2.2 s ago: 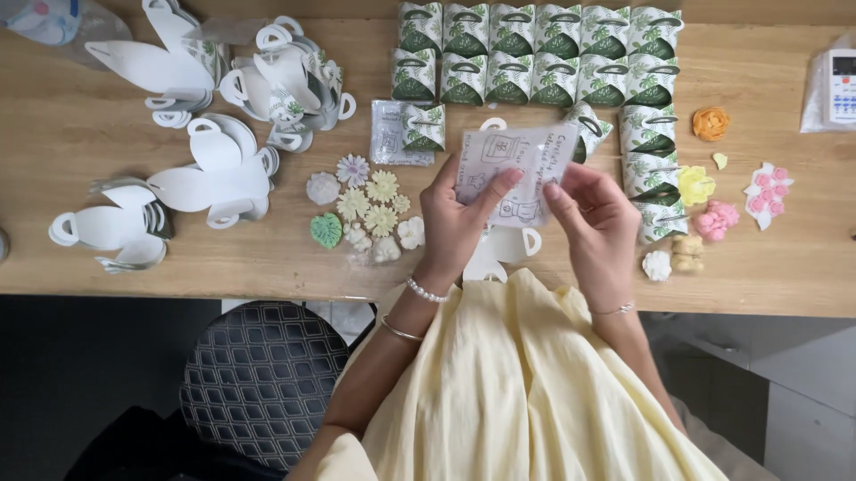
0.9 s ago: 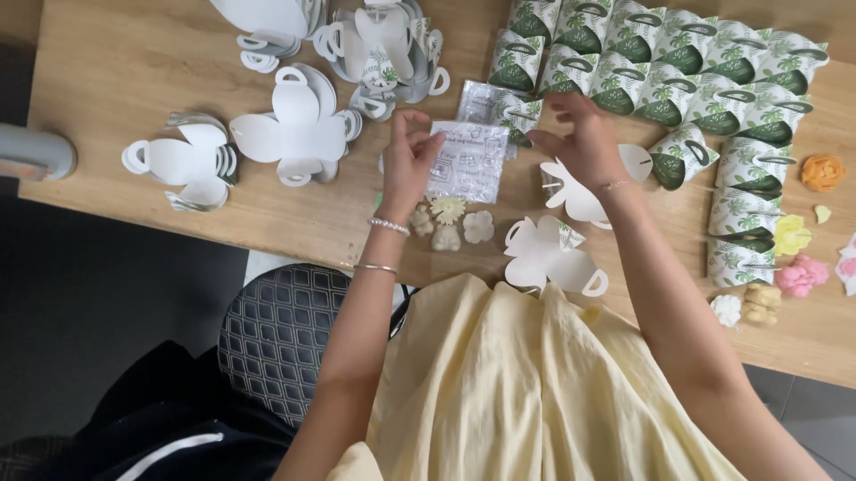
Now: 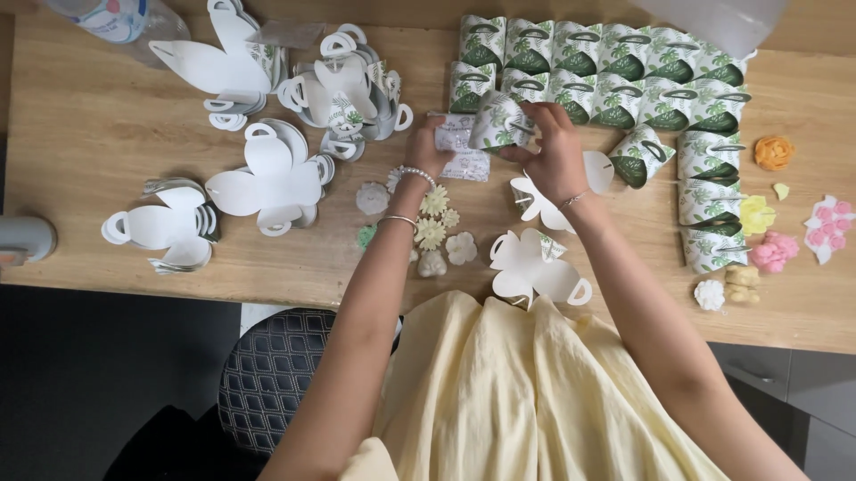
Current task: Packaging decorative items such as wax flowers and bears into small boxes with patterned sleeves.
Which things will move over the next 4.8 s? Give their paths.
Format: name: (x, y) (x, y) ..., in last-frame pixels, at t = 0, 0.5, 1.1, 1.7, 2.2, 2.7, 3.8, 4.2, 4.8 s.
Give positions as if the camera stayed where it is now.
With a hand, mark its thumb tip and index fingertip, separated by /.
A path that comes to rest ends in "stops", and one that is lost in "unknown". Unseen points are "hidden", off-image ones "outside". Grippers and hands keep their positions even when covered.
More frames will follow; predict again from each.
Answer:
closed green leaf-pattern box: (502, 123) (491, 151) (471, 151) (489, 153) stops
unfolded white petal box blank: (548, 200) (548, 200) (548, 200) (548, 200) (548, 200) (579, 181) (696, 256) (571, 271) (602, 262)
unfolded white petal box blank: (534, 269) (534, 269) (534, 269) (534, 269) (534, 269) (534, 269) (541, 266) (528, 216) (549, 286)
left hand: (456, 153)/(445, 120) (453, 156)/(443, 127) (446, 155)/(443, 131) (485, 208)/(471, 170) (624, 183)/(634, 143) (593, 175)/(604, 152) (530, 258)/(543, 243) (553, 246)/(567, 223) (560, 284)/(570, 215)
right hand: (503, 149)/(525, 105) (496, 170)/(495, 127) (478, 171)/(480, 132) (584, 178)/(592, 157) (695, 204)/(705, 195) (658, 170)/(670, 168) (691, 293)/(702, 226) (589, 292)/(573, 261) (637, 266)/(615, 243)

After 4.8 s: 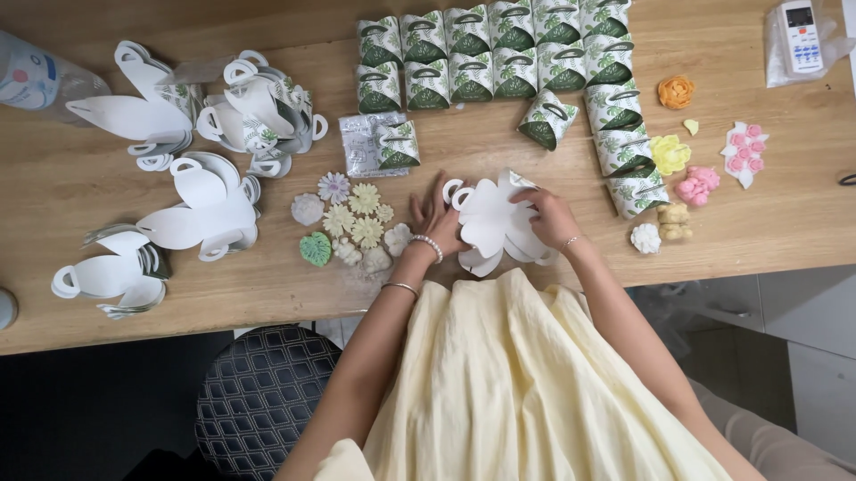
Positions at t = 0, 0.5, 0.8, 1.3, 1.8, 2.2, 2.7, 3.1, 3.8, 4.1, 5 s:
unfolded white petal box blank: (495, 219) (491, 219) (493, 202) (483, 143) (515, 119) stops
unfolded white petal box blank: (481, 257) (484, 241) (480, 230) (474, 194) hidden hidden hidden hidden hidden hidden hidden
green leaf-pattern box with petal flaps: (547, 119) (547, 119) (547, 119) (542, 104) (562, 137) (543, 177) (505, 147) (505, 159) (506, 168) (530, 190) (518, 208)
left hand: (476, 250)/(469, 182) (482, 213)/(443, 180) (462, 190)/(450, 178) (444, 128)/(442, 108) (548, 178)/(517, 92) (553, 180)/(539, 136) (534, 161)/(493, 122) (534, 174)/(492, 138) (530, 181)/(492, 142) (527, 213)/(521, 159) (535, 180)/(530, 158)
right hand: (538, 218)/(513, 201) (513, 240)/(497, 208) (513, 216)/(512, 195) (540, 115)/(559, 73) (583, 144)/(580, 105) (582, 191)/(568, 135) (549, 173)/(571, 156) (554, 172)/(562, 159) (581, 155)/(591, 152) (620, 133)/(629, 129) (578, 189)/(560, 179)

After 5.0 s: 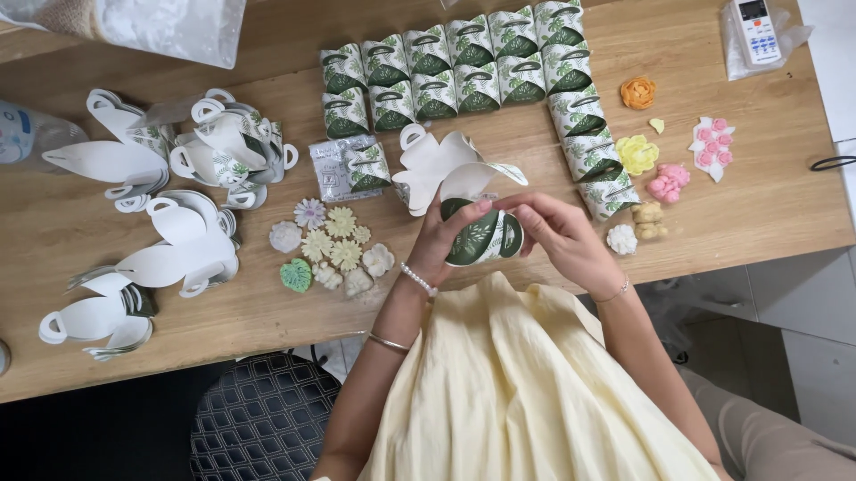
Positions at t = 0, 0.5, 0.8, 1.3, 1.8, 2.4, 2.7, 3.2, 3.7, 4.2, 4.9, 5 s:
green leaf-pattern box with petal flaps: (480, 227) (472, 237) (464, 243) (462, 252) (444, 210) (471, 231) (467, 249) (493, 287) (492, 269) (441, 187) (434, 178) (436, 176)
crinkled clear bag with printed card: hidden hidden hidden hidden hidden (496, 202) (498, 230) (503, 257) (556, 214) (597, 193) (555, 213) (552, 214)
round white wax flower: hidden hidden hidden hidden hidden (477, 209) (488, 221) (501, 261) (548, 221) (588, 197) (547, 216) (546, 217)
left hand: (481, 204)/(479, 181) (478, 209)/(474, 182) (483, 217)/(486, 189) (480, 274)/(488, 234) (446, 165)/(463, 177) (436, 210)/(474, 170) (438, 249)/(478, 164) (483, 292)/(494, 224) (475, 272)/(466, 238) (439, 200)/(429, 186) (432, 208)/(412, 192) (437, 201)/(416, 195)
right hand: (522, 209)/(506, 200) (513, 230)/(503, 221) (506, 236)/(500, 233) (500, 251)/(499, 254) (507, 251)/(505, 251) (512, 235)/(510, 203) (508, 240)/(511, 191) (491, 271)/(507, 232) (533, 225)/(576, 193) (583, 201)/(617, 169) (542, 225)/(571, 187) (541, 227)/(568, 189)

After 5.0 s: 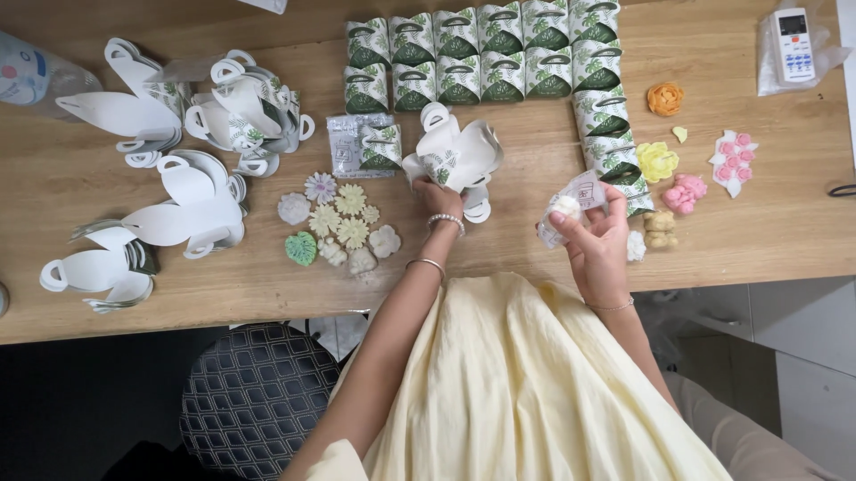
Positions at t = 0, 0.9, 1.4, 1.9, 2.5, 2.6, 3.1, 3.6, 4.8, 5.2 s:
crinkled clear bag with printed card: (571, 207) (565, 185) (537, 183) (534, 200) (530, 198) (527, 199) (505, 216) (513, 210) (524, 193) (537, 179)
round white wax flower: (564, 210) (559, 195) hidden hidden hidden hidden hidden hidden (499, 173) (495, 164)
left hand: (450, 184)/(430, 175) (478, 178)/(413, 147) (502, 194)/(512, 171) (521, 228)/(525, 225) (509, 202)/(500, 169) (524, 207)/(512, 186) (522, 214)/(496, 210) (523, 213)/(499, 205) (476, 145)/(551, 161) (454, 137)/(498, 95)
right hand: (559, 219)/(591, 183) (544, 209)/(612, 145) (602, 176)/(623, 138) (557, 201)/(564, 181) (585, 179)/(582, 170) (578, 183)/(586, 167) (533, 199)/(538, 178) (542, 201)/(556, 183) (547, 241)/(543, 236) (588, 223)/(611, 208)

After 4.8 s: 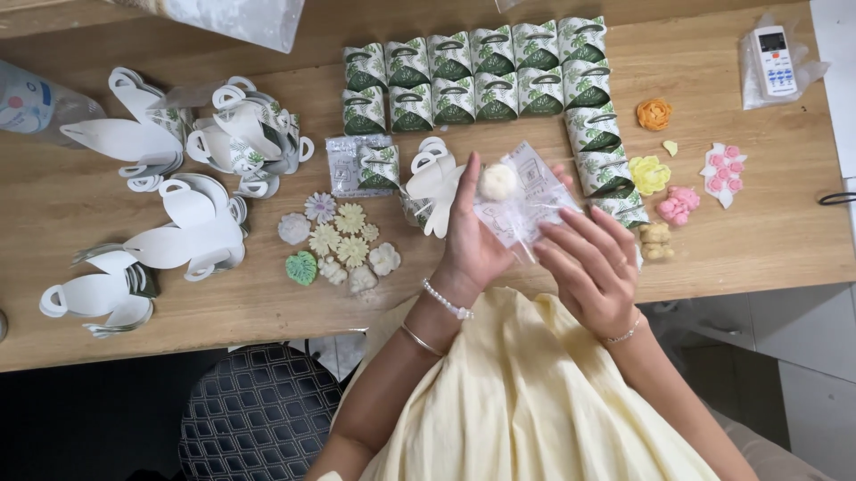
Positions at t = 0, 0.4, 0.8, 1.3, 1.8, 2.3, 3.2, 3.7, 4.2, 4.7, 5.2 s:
crinkled clear bag with printed card: (522, 200) (535, 186) (538, 182) (478, 165) (422, 222) hidden hidden hidden hidden hidden hidden
round white wax flower: (498, 182) (492, 172) (503, 180) (538, 192) (557, 176) (574, 177) (573, 172) (573, 169) (564, 177) (552, 187) (543, 198)
left hand: (474, 154)/(548, 168) (452, 146)/(493, 106) (483, 165)/(494, 104) (409, 150)/(438, 115) (377, 176)/(388, 140) (579, 199)/(568, 184) (577, 184)/(559, 177) (575, 189)/(564, 173) (562, 187)/(547, 173) (552, 190)/(541, 179) (551, 197)/(537, 185)
right hand: (546, 246)/(542, 242) (586, 228)/(609, 213) (534, 214)/(532, 170) (522, 211)/(550, 178) (557, 209)/(565, 148) (572, 222)/(585, 151) (594, 185)/(587, 157) (595, 186)/(593, 157) (588, 183)/(579, 157) (576, 183)/(562, 163) (565, 192)/(554, 174)

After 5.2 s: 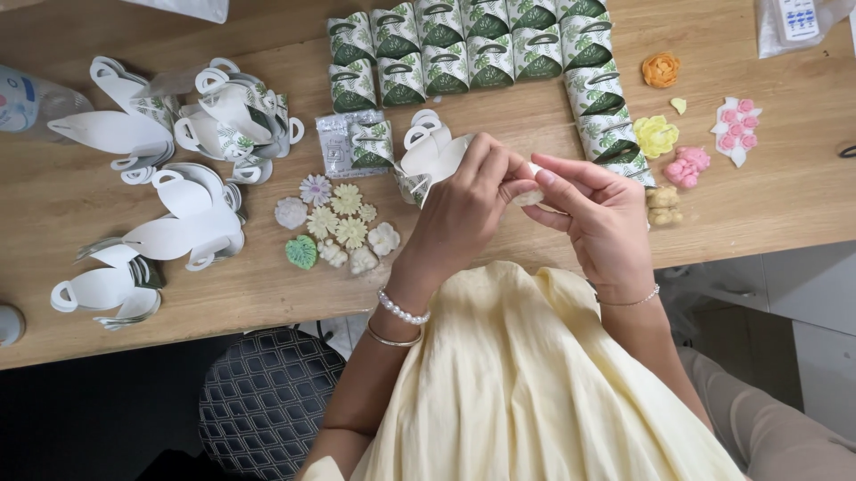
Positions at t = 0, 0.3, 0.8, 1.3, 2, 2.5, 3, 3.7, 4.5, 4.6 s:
round white wax flower: (527, 184) (529, 188) (535, 191) (537, 213) (544, 181) (555, 175) (554, 170) (514, 177) (527, 198) (529, 197)
left hand: (533, 184)/(518, 172) (529, 182)/(518, 179) (524, 180)/(525, 160) (535, 210)/(526, 201) (548, 181)/(523, 174) (550, 177)/(522, 176) (529, 168)/(518, 161) (510, 191)/(507, 170) (523, 190)/(510, 179) (526, 193)/(518, 181)
right hand: (550, 177)/(539, 158) (551, 173)/(526, 153) (569, 174)/(528, 159) (575, 180)/(519, 191) (559, 194)/(557, 155) (549, 205)/(580, 151) (568, 185)/(576, 141) (573, 157)/(514, 150) (556, 167)/(514, 171) (555, 163)/(521, 173)

